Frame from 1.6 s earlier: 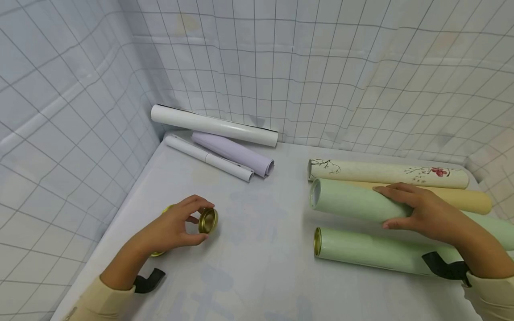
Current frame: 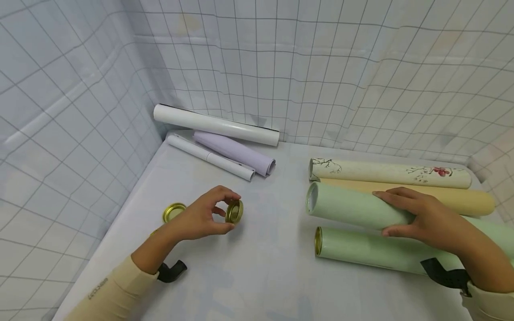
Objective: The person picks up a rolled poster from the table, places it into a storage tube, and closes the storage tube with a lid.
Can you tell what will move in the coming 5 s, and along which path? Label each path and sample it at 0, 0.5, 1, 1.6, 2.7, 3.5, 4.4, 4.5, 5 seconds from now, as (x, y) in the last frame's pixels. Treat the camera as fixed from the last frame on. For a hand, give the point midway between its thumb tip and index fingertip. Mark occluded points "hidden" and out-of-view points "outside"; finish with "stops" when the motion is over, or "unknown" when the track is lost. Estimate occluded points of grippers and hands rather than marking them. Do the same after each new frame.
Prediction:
thin white rolled poster: (210, 157) (210, 157) (210, 157) (210, 157) (213, 163) (212, 162) (242, 175) (247, 177) (261, 181)
gold metal lid: (234, 212) (204, 229) (193, 236) stops
left hand: (229, 213) (199, 233) (197, 228) (204, 161) (207, 164) (205, 164) (240, 179) (244, 181) (259, 186)

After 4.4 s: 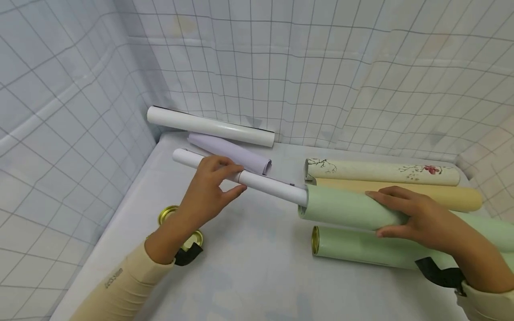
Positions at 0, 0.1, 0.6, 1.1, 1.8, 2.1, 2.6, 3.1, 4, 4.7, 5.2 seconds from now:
light green storage tube: (410, 218) (409, 218) (407, 217) (404, 216) (404, 214) (406, 214) (405, 213) (400, 215) (395, 217) (401, 215) (405, 215)
thin white rolled poster: (239, 176) (244, 178) (259, 181) (275, 189) (285, 199) (286, 196) (283, 196) (294, 201) hidden hidden hidden
left hand: (237, 180) (241, 182) (256, 186) (270, 192) (263, 192) (221, 186) (209, 187) (231, 195) (265, 204) (205, 234) (190, 251)
right hand: (364, 216) (363, 216) (360, 216) (358, 216) (359, 215) (361, 215) (360, 214) (354, 216) (347, 217) (352, 216) (353, 215)

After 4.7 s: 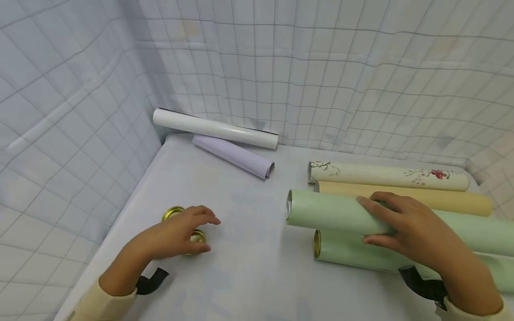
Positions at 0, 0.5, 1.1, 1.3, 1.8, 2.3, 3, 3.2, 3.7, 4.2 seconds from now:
light green storage tube: (403, 221) (407, 221) (410, 224) (409, 224) (404, 226) (402, 227) (397, 224) (398, 220) (415, 219) (419, 223)
gold metal lid: (195, 240) (191, 246) (212, 227) (229, 220) (269, 212) (282, 213) (283, 211) (286, 206) (314, 207) (326, 211)
left hand: (207, 236) (192, 252) (211, 228) (225, 219) (263, 210) (276, 214) (281, 214) (284, 208) (252, 192) (227, 171)
right hand: (353, 221) (355, 220) (355, 220) (355, 220) (349, 224) (347, 226) (345, 224) (346, 220) (364, 217) (371, 218)

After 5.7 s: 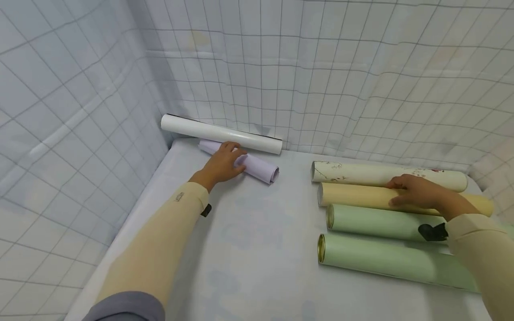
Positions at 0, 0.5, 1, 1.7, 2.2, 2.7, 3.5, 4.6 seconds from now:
yellow storage tube: (406, 200) (406, 200) (406, 200) (406, 200) (406, 200) (406, 200) (404, 199) (418, 194)
lavender rolled poster: (239, 161) (240, 162) (235, 166) (233, 168) (232, 172) (232, 174) (227, 180) (232, 185)
left hand: (238, 161) (240, 162) (242, 168) (242, 168) (238, 173) (234, 173) (229, 179) (236, 183)

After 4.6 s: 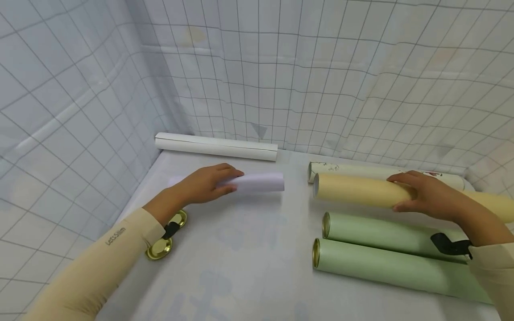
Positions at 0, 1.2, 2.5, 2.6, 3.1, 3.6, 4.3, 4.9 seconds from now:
yellow storage tube: (414, 196) (407, 203) (406, 209) (406, 209) (402, 212) (399, 212) (400, 215) (397, 216)
lavender rolled poster: (227, 184) (247, 191) (256, 192) (257, 192) (254, 192) (277, 200) (275, 204) hidden
left hand: (231, 183) (252, 194) (208, 188) (202, 188) (197, 189) (231, 199) (269, 206) (259, 203)
right hand: (380, 196) (370, 207) (371, 212) (370, 213) (368, 216) (363, 216) (361, 220) (360, 221)

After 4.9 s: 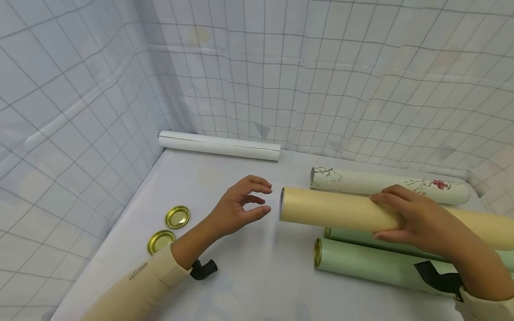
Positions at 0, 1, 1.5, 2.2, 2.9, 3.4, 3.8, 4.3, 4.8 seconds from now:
gold metal lid: (177, 217) (178, 216) (178, 215) (219, 205) (266, 201) (280, 200) (281, 202) stops
left hand: (262, 201) (180, 216) (178, 218) (217, 207) (259, 203) (275, 203) stops

